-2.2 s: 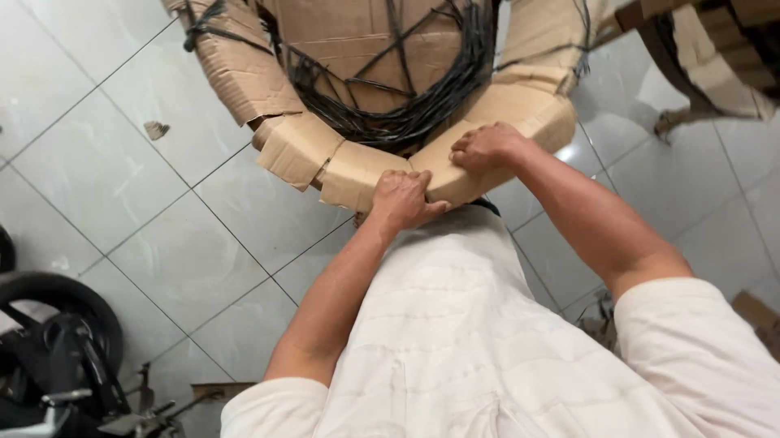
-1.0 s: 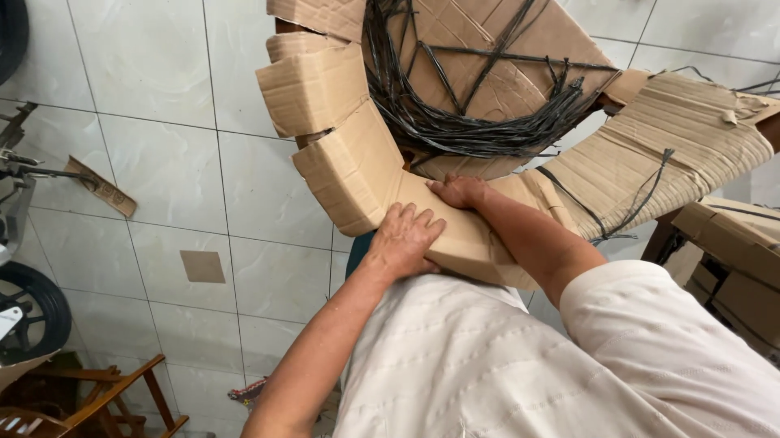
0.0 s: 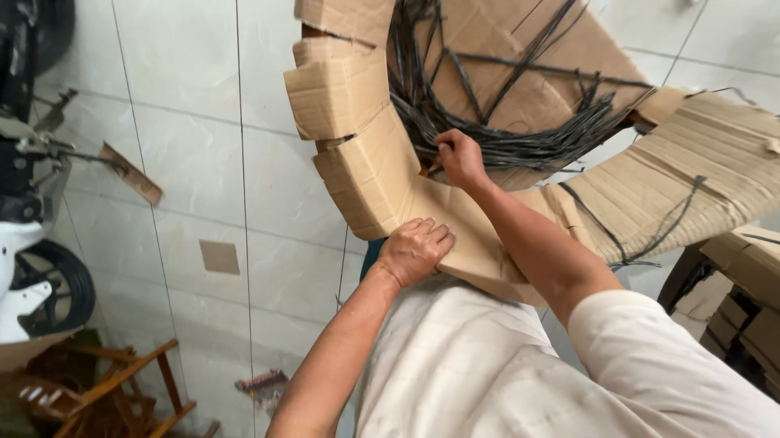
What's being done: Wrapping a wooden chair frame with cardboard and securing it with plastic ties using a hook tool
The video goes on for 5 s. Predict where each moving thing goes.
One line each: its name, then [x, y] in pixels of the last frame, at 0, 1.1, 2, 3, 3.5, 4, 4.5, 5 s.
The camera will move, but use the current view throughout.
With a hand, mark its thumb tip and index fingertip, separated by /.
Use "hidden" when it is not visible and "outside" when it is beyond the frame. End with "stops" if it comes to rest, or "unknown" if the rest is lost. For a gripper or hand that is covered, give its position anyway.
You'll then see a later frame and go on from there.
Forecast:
black plastic tie: [436, 156] [523, 240] [511, 264] [540, 227] [518, 199] [467, 203] [426, 206] [431, 205]
folded cardboard strip: [424, 209] [426, 234] stops
left hand: [442, 243]/[447, 240] [508, 262]/[515, 241] [411, 277]/[408, 280] [417, 263]/[420, 261] [408, 286]/[412, 285] [445, 257]/[449, 254] [498, 204]/[472, 190] [416, 216]/[422, 215]
right hand: [441, 145]/[437, 138] [574, 185]/[556, 188] [711, 224]/[686, 223] [533, 206]/[530, 209] [484, 162]/[482, 162] [461, 177]/[463, 176] [435, 206]/[440, 200] [458, 200]/[465, 194]

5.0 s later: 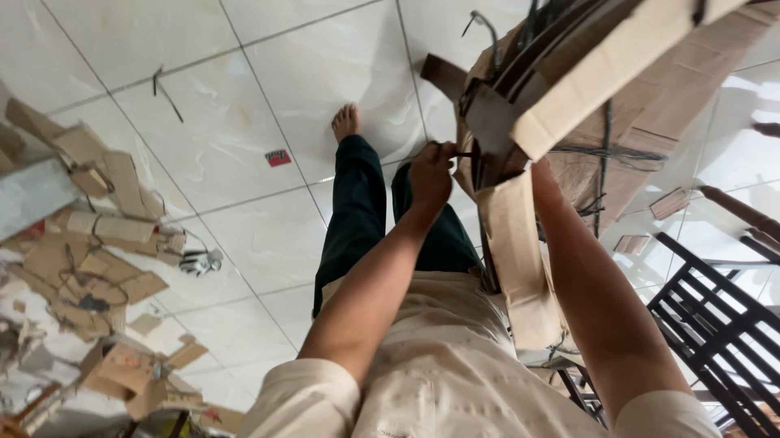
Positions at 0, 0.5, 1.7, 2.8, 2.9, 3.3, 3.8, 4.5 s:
black plastic tie: [464, 155] [457, 171] [507, 239] [549, 218] [554, 216] [547, 202] [553, 216] [574, 206]
folded cardboard strip: [507, 207] [499, 204] [520, 207] [518, 229] [515, 223] [519, 223] [520, 221] [459, 167]
left hand: [448, 146]/[452, 152] [425, 173]/[434, 176] [522, 258]/[507, 257] [546, 221]/[518, 233] [550, 222]/[518, 234] [546, 207]/[524, 214] [550, 221]/[537, 222] [565, 216]/[554, 215]
right hand: [486, 178]/[489, 179] [517, 207]/[509, 188] [509, 235]/[537, 231] [498, 258]/[530, 225] [493, 254]/[524, 223] [508, 252]/[513, 229] [503, 246]/[510, 207] [480, 171]/[466, 162]

